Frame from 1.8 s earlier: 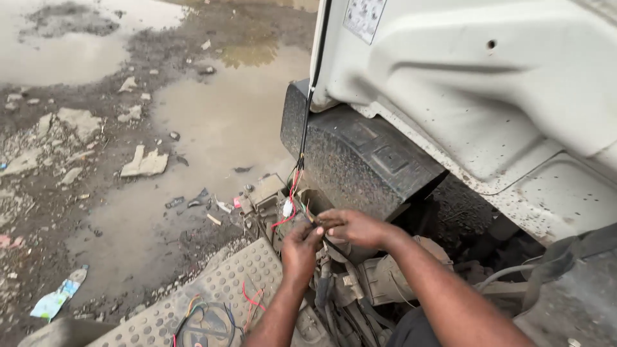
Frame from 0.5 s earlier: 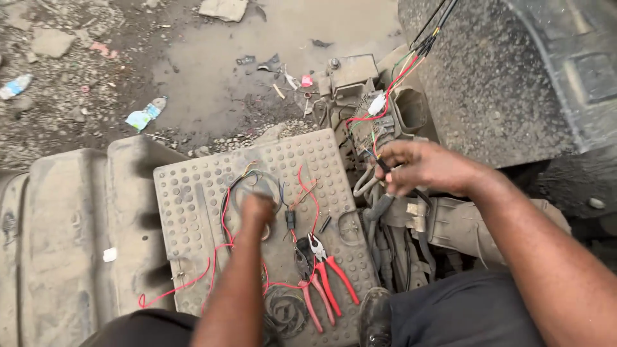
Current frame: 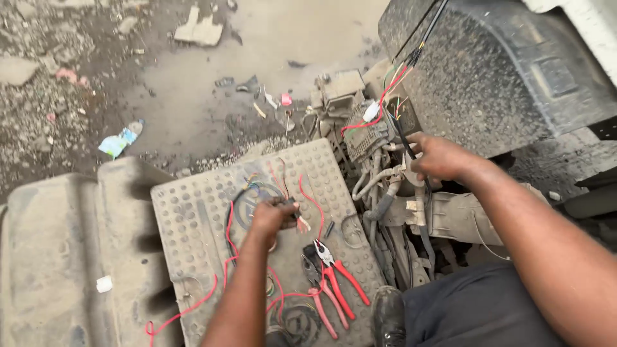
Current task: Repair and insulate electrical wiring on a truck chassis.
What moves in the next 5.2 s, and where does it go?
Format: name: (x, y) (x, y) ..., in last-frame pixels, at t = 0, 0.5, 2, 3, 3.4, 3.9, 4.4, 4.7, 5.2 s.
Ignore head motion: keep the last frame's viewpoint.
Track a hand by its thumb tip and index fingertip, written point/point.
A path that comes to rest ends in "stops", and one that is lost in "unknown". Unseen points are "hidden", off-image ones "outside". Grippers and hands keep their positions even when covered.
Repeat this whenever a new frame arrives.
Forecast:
red-handled combination pliers: (333, 268) (333, 268) (328, 265) (371, 251) (356, 252) (357, 247) (361, 247) (359, 246) (346, 255)
small black connector with short coloured wires: (293, 209) (307, 185) (288, 257) (283, 272) (308, 243) (315, 242) (321, 243) (318, 242) (320, 237)
long black sheathed cable with coloured wire ends: (411, 152) (413, 166) stops
left hand: (296, 204)/(290, 201) (314, 181)/(314, 170) (299, 191)/(306, 190) (312, 215)/(315, 206) (328, 224)/(330, 217) (331, 226)/(334, 224) (332, 227)/(336, 230) (330, 226)/(334, 229) (319, 223)/(317, 236)
right hand: (411, 169)/(406, 142) (329, 199)/(329, 187) (327, 285)/(339, 267) (390, 296)/(379, 282) (370, 308)/(347, 265) (366, 298)/(350, 257) (372, 278)/(368, 247) (373, 278)/(369, 248) (369, 304)/(344, 288)

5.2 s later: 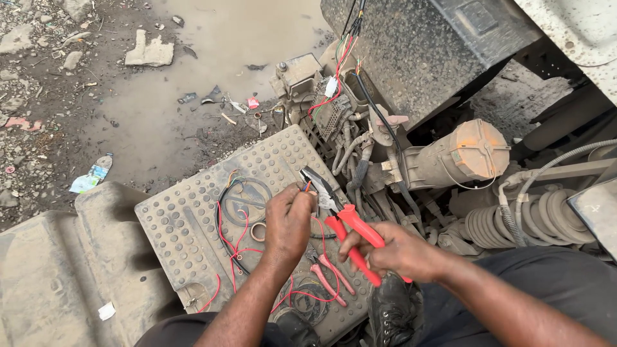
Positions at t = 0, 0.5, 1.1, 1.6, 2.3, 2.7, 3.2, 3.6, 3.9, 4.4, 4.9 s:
red-handled combination pliers: (341, 217) (357, 201) (355, 205) (355, 206) (352, 205) (344, 218) (366, 195) (357, 202) (354, 206) (346, 215) (367, 188)
small black connector with short coloured wires: (308, 193) (311, 195) (311, 193) (315, 193) (310, 193) (313, 197) (313, 195) (318, 195) (319, 194) (318, 202) (316, 195)
left hand: (308, 196)/(309, 210) (314, 194)/(321, 194) (319, 192)/(310, 191) (326, 194)/(319, 190) (318, 191)/(320, 194) (310, 194)/(312, 206) (315, 192)/(321, 186) (320, 193)/(322, 195) (325, 195)/(325, 198) (315, 192)/(313, 203) (315, 189)/(322, 181)
right hand: (376, 261)/(348, 254) (381, 257)/(348, 234) (375, 245)/(354, 212) (380, 247)/(352, 218) (378, 237)/(366, 206) (383, 261)/(356, 250) (384, 246)/(355, 221) (378, 245)/(363, 208) (378, 246)/(362, 207) (378, 255)/(359, 245) (384, 244)/(360, 226)

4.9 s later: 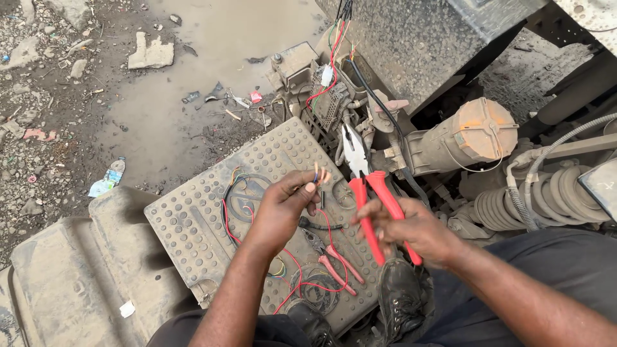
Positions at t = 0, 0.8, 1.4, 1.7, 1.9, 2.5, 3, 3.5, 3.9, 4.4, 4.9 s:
red-handled combination pliers: (366, 181) (362, 194) (356, 195) (358, 195) (356, 200) (372, 176) (351, 191) (362, 198) (326, 192) (371, 173) (368, 177)
small black connector with short coloured wires: (314, 191) (319, 193) (320, 188) (320, 189) (322, 192) (309, 181) (317, 185) (327, 197) (294, 194) (332, 207) (340, 219)
left hand: (313, 186)/(320, 176) (320, 187)/(316, 182) (320, 187)/(318, 182) (324, 189)/(320, 195) (321, 189)/(318, 194) (301, 174)/(313, 173) (318, 188)/(319, 192) (325, 196)/(327, 187) (293, 179)/(297, 185) (321, 187)/(328, 176) (344, 194)/(338, 190)
right hand: (386, 237)/(361, 220) (387, 236)/(361, 204) (384, 233)/(366, 196) (386, 222)/(375, 195) (386, 229)/(371, 210) (391, 235)/(363, 212) (379, 228)/(366, 190) (388, 216)/(377, 194) (364, 228)/(339, 224) (363, 212)/(353, 191) (360, 220)/(351, 192)

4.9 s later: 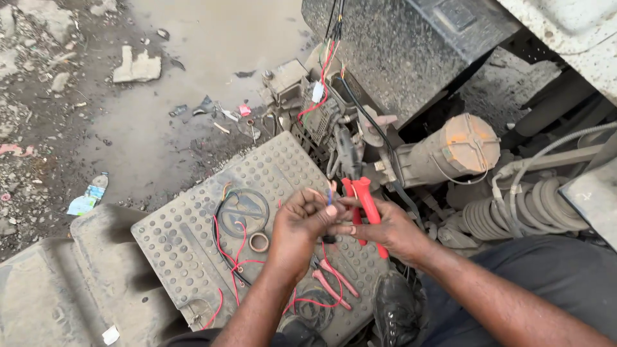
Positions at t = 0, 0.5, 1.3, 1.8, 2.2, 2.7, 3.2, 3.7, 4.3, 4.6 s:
red-handled combination pliers: (357, 187) (347, 205) (362, 190) (368, 176) (371, 171) (350, 210) (349, 209) (349, 206) (360, 200) (362, 197)
small black connector with short coloured wires: (330, 229) (337, 231) (328, 214) (339, 235) (337, 217) (300, 199) (302, 202) (306, 197) (307, 222) (308, 219)
left hand: (333, 205)/(327, 201) (312, 184)/(310, 182) (328, 210)/(330, 205) (345, 222)/(349, 221) (347, 221)/(347, 223) (309, 195)/(311, 194) (313, 198)/(309, 199) (315, 198)/(306, 207) (312, 198)/(326, 196) (314, 200)/(314, 190)
right hand: (350, 230)/(340, 201) (348, 220)/(337, 229) (355, 220)/(349, 222) (358, 214)/(352, 214) (361, 210)/(356, 209) (372, 256)/(345, 226) (370, 242)/(362, 211) (373, 237)/(360, 220) (382, 251)/(355, 240) (381, 242)/(357, 215)

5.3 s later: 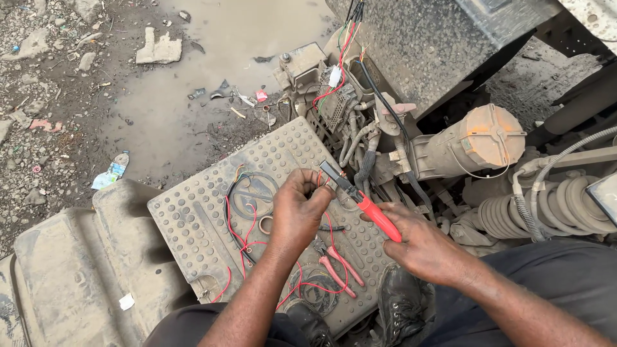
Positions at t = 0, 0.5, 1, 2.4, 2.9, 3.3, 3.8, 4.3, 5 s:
red-handled combination pliers: (366, 204) (371, 198) (369, 193) (364, 202) (367, 202) (353, 225) (372, 188) (369, 204) (360, 208)
small black connector with short coloured wires: (315, 189) (317, 192) (318, 182) (313, 190) (321, 186) (304, 210) (313, 211) (314, 217) (312, 196)
left hand: (327, 188)/(324, 184) (325, 181)/(323, 177) (329, 179)/(329, 178) (326, 190)/(322, 200) (324, 191)/(318, 193) (306, 200)/(315, 209) (324, 194)/(334, 188) (329, 198)/(326, 193) (328, 199)/(329, 197)
right hand: (388, 246)/(372, 213) (392, 243)/(369, 221) (390, 237)/(373, 200) (389, 231)/(378, 204) (392, 235)/(375, 207) (394, 273)/(364, 266) (388, 243)/(363, 226) (392, 246)/(372, 218) (389, 242)/(376, 212)

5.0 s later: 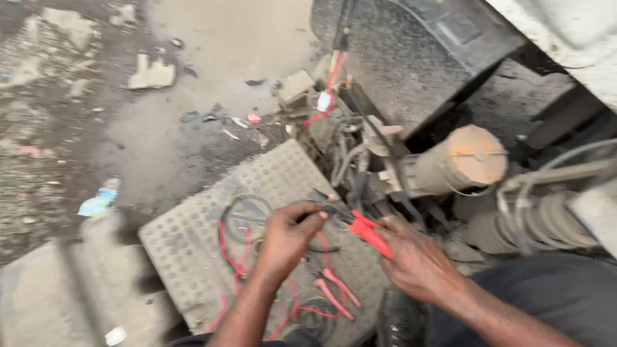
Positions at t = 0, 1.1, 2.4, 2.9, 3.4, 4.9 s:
red-handled combination pliers: (359, 225) (367, 231) (375, 218) (372, 213) (373, 215) (360, 215)
small black connector with short coloured wires: (310, 215) (311, 236) (324, 214) (320, 213) (322, 215) (312, 212)
right hand: (390, 257)/(375, 228) (409, 281)/(380, 280) (396, 255)/(382, 215) (400, 247)/(388, 213) (399, 252)/(386, 214) (387, 249)/(374, 217)

